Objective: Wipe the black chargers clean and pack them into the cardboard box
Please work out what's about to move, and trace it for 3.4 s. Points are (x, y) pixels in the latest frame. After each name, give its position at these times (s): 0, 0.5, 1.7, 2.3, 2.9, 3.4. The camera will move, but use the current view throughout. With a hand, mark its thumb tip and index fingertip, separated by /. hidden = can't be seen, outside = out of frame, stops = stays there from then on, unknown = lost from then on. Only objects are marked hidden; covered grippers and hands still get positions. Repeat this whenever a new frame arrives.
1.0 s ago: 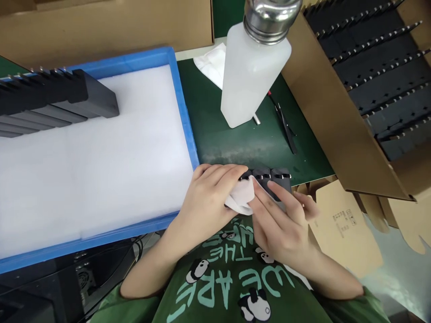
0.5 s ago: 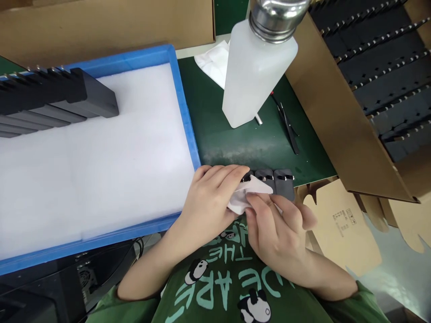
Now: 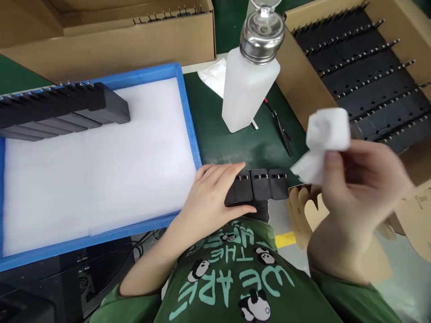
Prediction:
white wiping cloth: (323, 142) (271, 134) stops
bunch of black chargers: (270, 184) (270, 189) (384, 159) (416, 155) stops
bunch of black chargers: (241, 187) (241, 194) (257, 187) (243, 187) outside outside
bunch of black chargers: hidden hidden (232, 191) (223, 190) (233, 190) (231, 189)
left hand: (253, 207)/(245, 168) (250, 203)/(246, 178) (232, 200)/(228, 158) (224, 201)/(227, 170) (237, 197)/(232, 165) (229, 196)/(230, 170)
right hand: (279, 205)/(279, 176) (255, 199)/(266, 172) (385, 169)/(367, 146) (243, 202)/(236, 169) outside outside

